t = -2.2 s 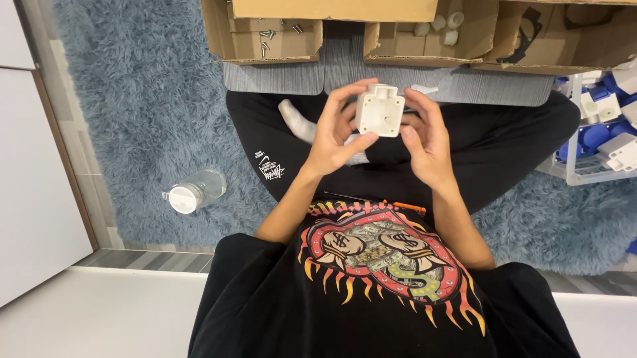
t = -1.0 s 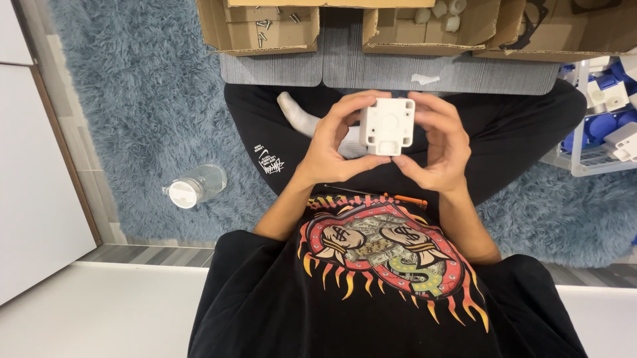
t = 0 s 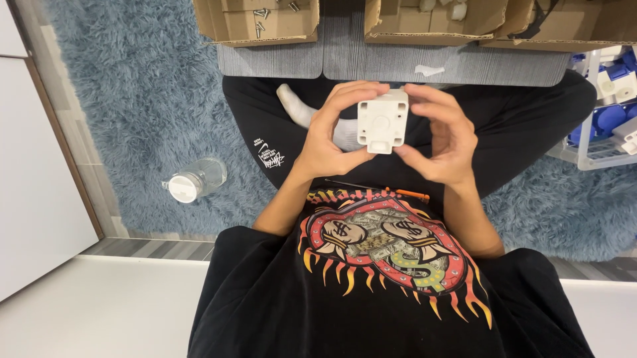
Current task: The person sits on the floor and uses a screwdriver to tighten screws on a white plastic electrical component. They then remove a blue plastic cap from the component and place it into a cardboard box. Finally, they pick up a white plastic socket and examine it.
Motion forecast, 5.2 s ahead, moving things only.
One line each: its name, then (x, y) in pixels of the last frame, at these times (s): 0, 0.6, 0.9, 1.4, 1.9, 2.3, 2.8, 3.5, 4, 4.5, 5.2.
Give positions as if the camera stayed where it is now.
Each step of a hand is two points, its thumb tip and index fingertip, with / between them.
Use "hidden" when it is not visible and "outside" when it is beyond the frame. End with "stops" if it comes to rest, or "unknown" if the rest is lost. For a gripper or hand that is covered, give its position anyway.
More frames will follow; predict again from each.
small flat white scraper piece: (429, 70) (422, 79) (447, 93) (391, 132) hidden hidden hidden hidden hidden hidden (421, 116)
left hand: (387, 145)/(376, 91) (380, 148)/(363, 86) (382, 145)/(364, 84) (385, 156)/(373, 91) (384, 152)/(370, 91) (385, 153)/(371, 90) (385, 151)/(371, 87) (385, 151)/(372, 87) (385, 152)/(373, 88) (383, 148)/(374, 89) (374, 151)/(358, 91)
right hand: (394, 145)/(417, 105) (426, 77)/(430, 75) (437, 92)/(445, 90) (396, 132)/(408, 126) (378, 126)/(375, 125) (378, 126)/(374, 126) (380, 122)/(377, 121) (382, 123)/(378, 121) (382, 122)/(378, 122) (382, 124)/(379, 122) (420, 115)/(420, 113)

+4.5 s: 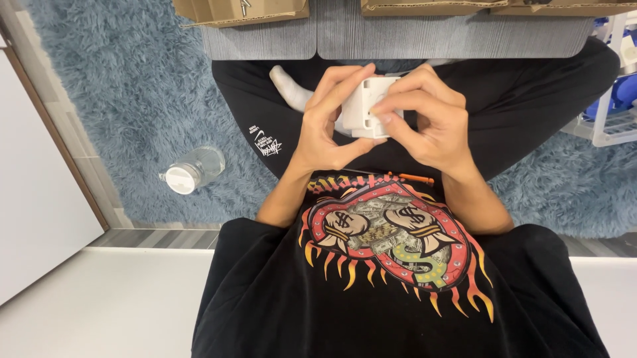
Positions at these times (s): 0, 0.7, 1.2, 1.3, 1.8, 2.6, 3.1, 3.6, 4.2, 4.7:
white plastic socket housing: (369, 105) (372, 104) (363, 108) (361, 109) (364, 113) (358, 119) (358, 120) (358, 118) (367, 121) (361, 121)
small flat white scraper piece: hidden (423, 100) (424, 101) (420, 105) (397, 111) hidden hidden hidden (421, 97) (414, 96)
left hand: (382, 136)/(370, 71) (372, 141)/(353, 74) (328, 113)/(369, 69) (324, 110)/(368, 76) (325, 113)/(372, 77) (339, 114)/(378, 85) (336, 113)/(377, 87) (336, 112)/(378, 87) (329, 114)/(377, 88) (329, 128)/(367, 82)
right hand: (380, 111)/(377, 108) (422, 99)/(423, 96) (422, 100)/(422, 91) (418, 104)/(416, 95) (399, 111)/(397, 104) (375, 99)/(370, 96) (375, 99)/(370, 96) (375, 97)/(367, 94) (422, 96)/(419, 89) (412, 96)/(415, 87)

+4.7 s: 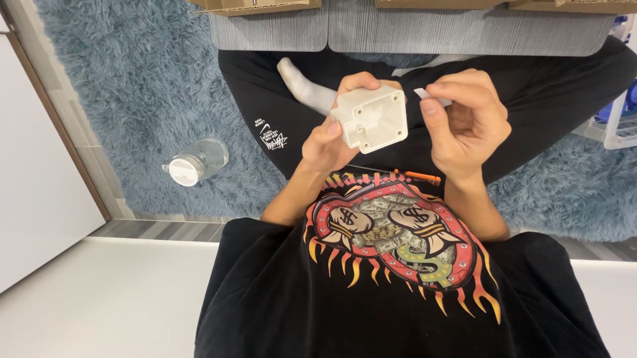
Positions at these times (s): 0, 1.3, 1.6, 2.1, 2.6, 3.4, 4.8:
white plastic socket housing: (371, 118) (367, 114) (368, 114) (366, 116) (362, 107) (402, 88) hidden
small flat white scraper piece: (428, 95) (417, 94) (417, 93) (421, 88) (420, 33) (423, 23) (423, 23)
left hand: (339, 125)/(378, 78) (337, 139)/(371, 70) (337, 137)/(371, 68) (330, 134)/(370, 73) (329, 107)/(366, 67) (379, 111)/(369, 64) (339, 111)/(341, 101)
right hand: (425, 95)/(428, 85) (417, 94)/(422, 84) (418, 94)/(422, 84) (421, 89)/(426, 81) (429, 35)/(419, 35) (403, 106)/(415, 54) outside

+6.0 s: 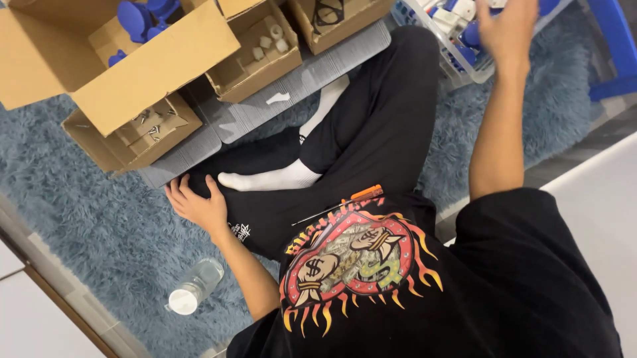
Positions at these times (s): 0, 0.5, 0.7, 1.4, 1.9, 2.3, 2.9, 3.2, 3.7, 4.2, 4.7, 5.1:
white socket with blue lid: hidden (508, 27) (506, 47) (274, 147) (236, 152) (233, 147) (238, 150) (238, 152) (234, 149) (234, 147) (232, 149) (228, 148)
left hand: (208, 178)/(188, 177) (203, 180)/(183, 179) (199, 183)/(180, 182) (259, 185)/(235, 170) (253, 157)/(230, 138) (250, 147)/(226, 127) (253, 153)/(228, 131) (250, 153)/(234, 130) (245, 134)/(242, 126) (248, 139)/(235, 128) (250, 139)/(233, 127) (255, 133)/(229, 128)

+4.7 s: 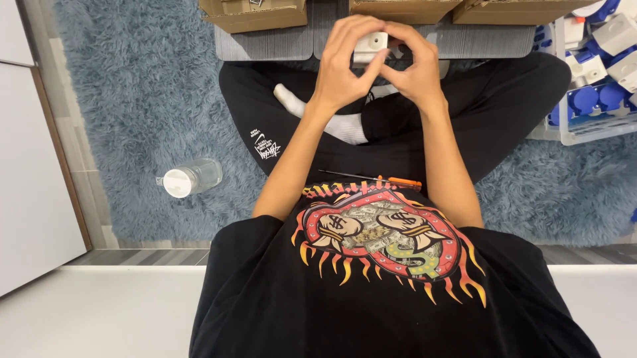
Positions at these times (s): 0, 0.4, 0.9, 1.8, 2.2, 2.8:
white socket with blue lid: (368, 48) (366, 45) (365, 48) (365, 50) (365, 46) (370, 24)
small white round plug cap: (375, 41) (376, 39) (377, 39) (376, 38) (348, 13) (319, 49)
left hand: (384, 51)/(381, 28) (393, 48)/(376, 27) (389, 47)/(377, 32) (382, 41)/(382, 29) (354, 20)/(353, 7) (318, 51)/(323, 34)
right hand: (378, 57)/(381, 28) (375, 57)/(381, 28) (371, 58)/(379, 28) (373, 57)/(381, 28) (362, 66)/(380, 27) (406, 66)/(425, 47)

